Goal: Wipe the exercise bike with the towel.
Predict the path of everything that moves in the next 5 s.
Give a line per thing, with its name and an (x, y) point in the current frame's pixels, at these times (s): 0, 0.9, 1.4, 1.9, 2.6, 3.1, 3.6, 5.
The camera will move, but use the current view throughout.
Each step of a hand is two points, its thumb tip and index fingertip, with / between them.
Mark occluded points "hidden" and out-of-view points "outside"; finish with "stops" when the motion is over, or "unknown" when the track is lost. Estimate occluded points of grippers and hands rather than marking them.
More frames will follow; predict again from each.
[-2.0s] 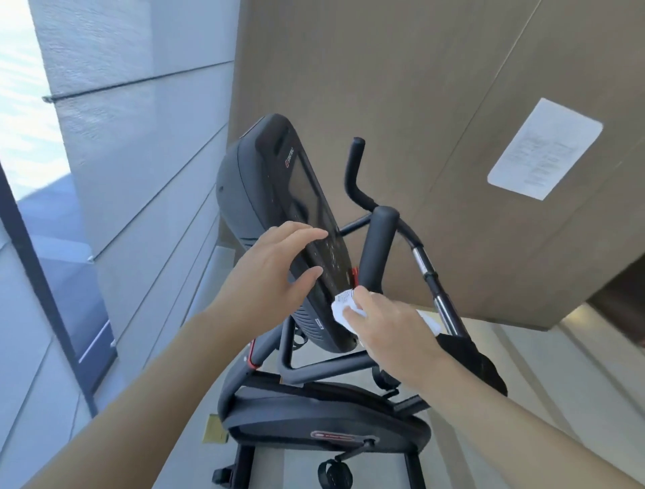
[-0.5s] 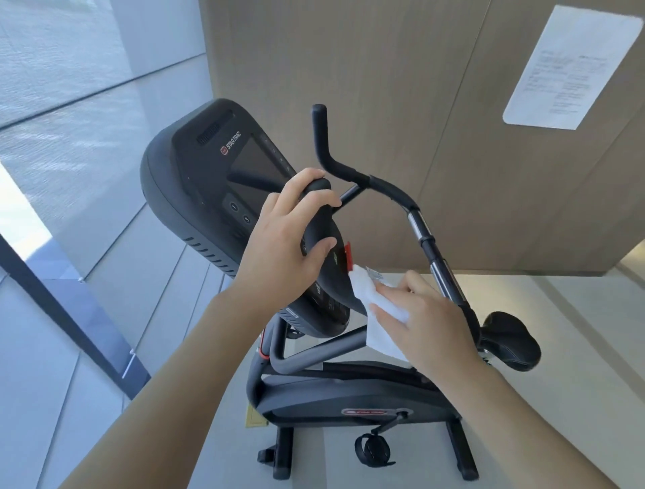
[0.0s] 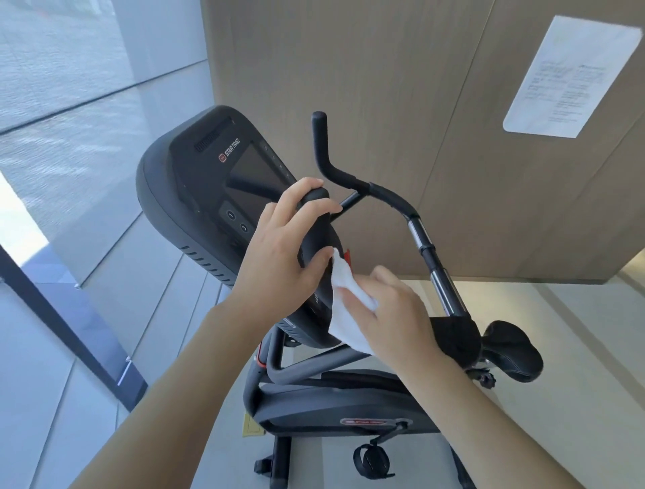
white towel: (349, 305) (361, 280) (391, 324) (352, 312) (366, 317) (350, 306) (362, 303) (373, 327)
left hand: (325, 251)/(336, 211) (329, 203)/(331, 198) (328, 201)/(331, 195) (329, 204)/(332, 193) (331, 205)/(334, 195) (335, 215)/(333, 188) (337, 237)/(330, 249) (330, 288)/(317, 287)
right hand: (342, 288)/(354, 304) (354, 261)/(350, 255) (385, 301)/(386, 313) (362, 300)/(350, 285) (371, 302)/(369, 297) (355, 295)/(350, 288) (364, 291)/(361, 283) (376, 318)/(365, 294)

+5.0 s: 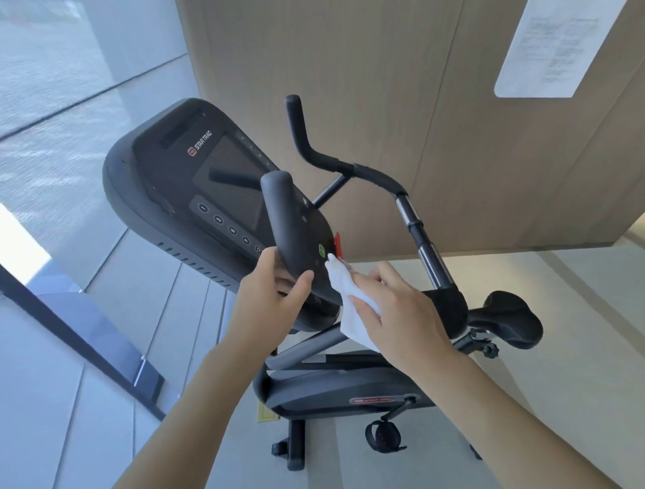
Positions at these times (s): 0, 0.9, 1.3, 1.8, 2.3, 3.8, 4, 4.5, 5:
white towel: (353, 305) (380, 303) (354, 275) (388, 351) (377, 325) (372, 308) (369, 302) (427, 349) (396, 317)
left hand: (308, 270)/(295, 270) (329, 300)/(339, 294) (324, 297)/(335, 293) (324, 307)/(344, 288) (320, 305)/(342, 287) (319, 303)/(343, 290) (318, 305)/(343, 287) (356, 293)/(363, 286) (372, 270)/(361, 295)
right hand: (355, 295)/(343, 273) (384, 291)/(365, 270) (358, 289)/(354, 265) (408, 355)/(390, 319) (392, 342)/(381, 307) (370, 294)/(380, 293) (368, 278)/(378, 282) (431, 333)/(422, 324) (397, 305)/(390, 287)

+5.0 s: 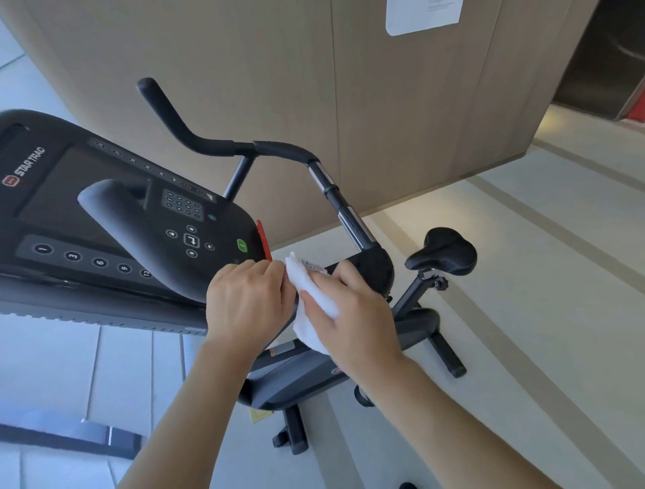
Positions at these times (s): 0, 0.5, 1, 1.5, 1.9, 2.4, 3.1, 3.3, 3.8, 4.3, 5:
white towel: (311, 302) (373, 298) (368, 301) (330, 304) (396, 280) (371, 339) (336, 276) (366, 280) (328, 272) (381, 279) (367, 275)
left hand: (277, 259)/(269, 290) (281, 266)/(271, 292) (284, 265)/(269, 295) (280, 260)/(275, 292) (308, 281)/(295, 285) (294, 282)/(297, 287) (298, 296)/(297, 280) (320, 299)/(301, 285) (330, 298)/(298, 286) (326, 302)/(300, 287) (324, 306)/(299, 287)
right hand: (308, 290)/(299, 271) (374, 287)/(369, 274) (369, 293)/(362, 272) (331, 295)/(321, 277) (392, 267)/(378, 252) (363, 330)/(363, 327) (333, 264)/(318, 267) (371, 272)/(342, 269) (326, 262)/(317, 263) (373, 276)/(375, 275) (353, 271)/(372, 269)

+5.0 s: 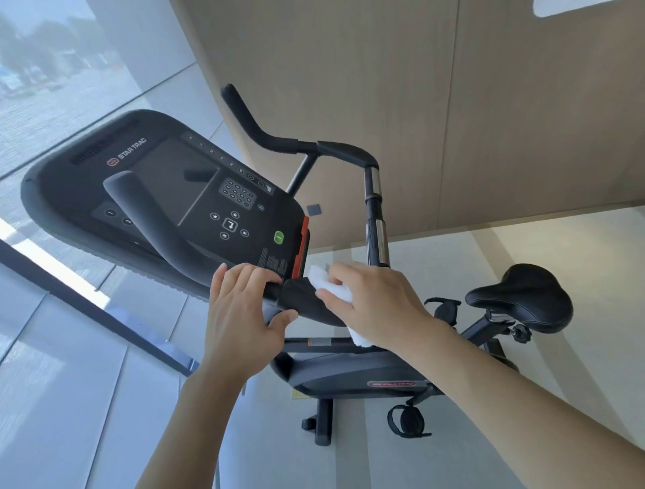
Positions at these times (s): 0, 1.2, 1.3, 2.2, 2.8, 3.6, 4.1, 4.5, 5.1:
white towel: (338, 297) (339, 314) (332, 301) (305, 287) (384, 289) (351, 332) (382, 311) (377, 306) (350, 306)
left hand: (292, 314)/(276, 289) (294, 314)/(278, 290) (293, 316)/(278, 289) (294, 315)/(278, 288) (295, 305)/(275, 288) (336, 289)/(320, 284) (331, 288)/(319, 285) (331, 287)/(316, 286) (319, 287)/(320, 282)
right hand: (323, 289)/(345, 292) (333, 296)/(352, 305) (319, 283)/(339, 296) (291, 263)/(311, 275) (378, 272)/(394, 289) (359, 315)/(361, 332) (391, 295)/(387, 316) (387, 285)/(386, 310) (354, 287)/(361, 305)

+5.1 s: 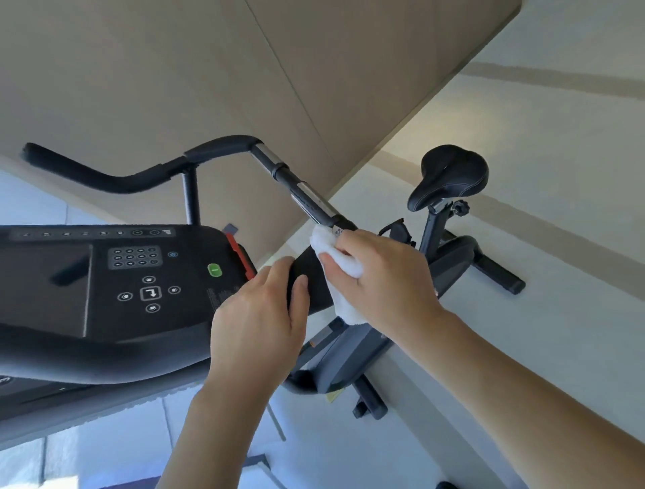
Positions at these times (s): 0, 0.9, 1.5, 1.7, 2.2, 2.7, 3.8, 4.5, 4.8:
white towel: (339, 270) (292, 274) (246, 303) (247, 310) (266, 326) (254, 329) (278, 297) (312, 294) (329, 254)
left hand: (295, 276)/(291, 273) (230, 338)/(208, 325) (223, 348)/(212, 319) (216, 339)/(211, 318) (220, 335)/(212, 324) (210, 337)/(208, 329) (255, 312)/(233, 330) (262, 295)/(250, 285) (289, 277)/(280, 286)
right hand: (328, 252)/(350, 260) (261, 261)/(293, 256) (224, 289)/(257, 294) (232, 293)/(260, 303) (251, 305)/(282, 319) (237, 313)/(269, 322) (268, 281)/(285, 287) (321, 273)/(297, 285) (316, 240)/(326, 245)

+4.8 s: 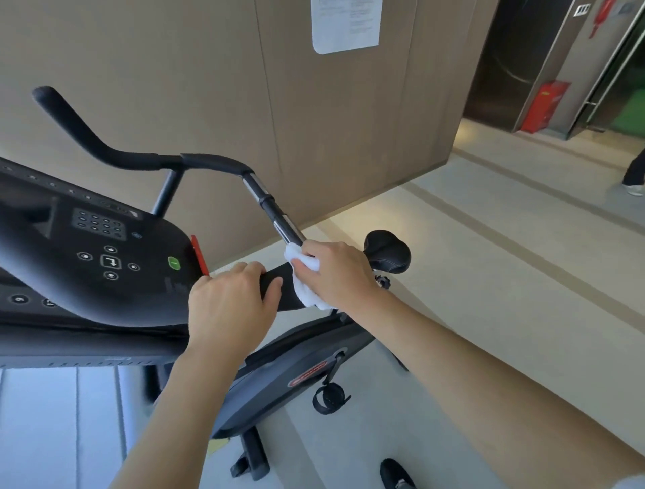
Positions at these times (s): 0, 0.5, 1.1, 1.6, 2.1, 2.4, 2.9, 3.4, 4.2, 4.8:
white towel: (305, 273) (301, 255) (283, 276) (264, 277) (263, 276) (243, 286) (305, 248) (336, 210) (287, 227) (285, 234)
left hand: (275, 278)/(260, 286) (280, 276)/(267, 273) (285, 311)/(270, 291) (245, 311)/(228, 297) (242, 308)/(225, 299) (247, 309)/(229, 306) (273, 313)/(261, 283) (298, 261)/(298, 255) (296, 270)/(293, 259) (300, 268)/(299, 258)
right hand: (300, 259)/(303, 266) (301, 249)/(317, 247) (268, 264)/(281, 262) (219, 293)/(242, 286) (221, 278)/(248, 277) (197, 284)/(230, 272) (280, 248)/(293, 246) (324, 208)/(325, 209) (275, 220)/(287, 222) (273, 231)/(282, 227)

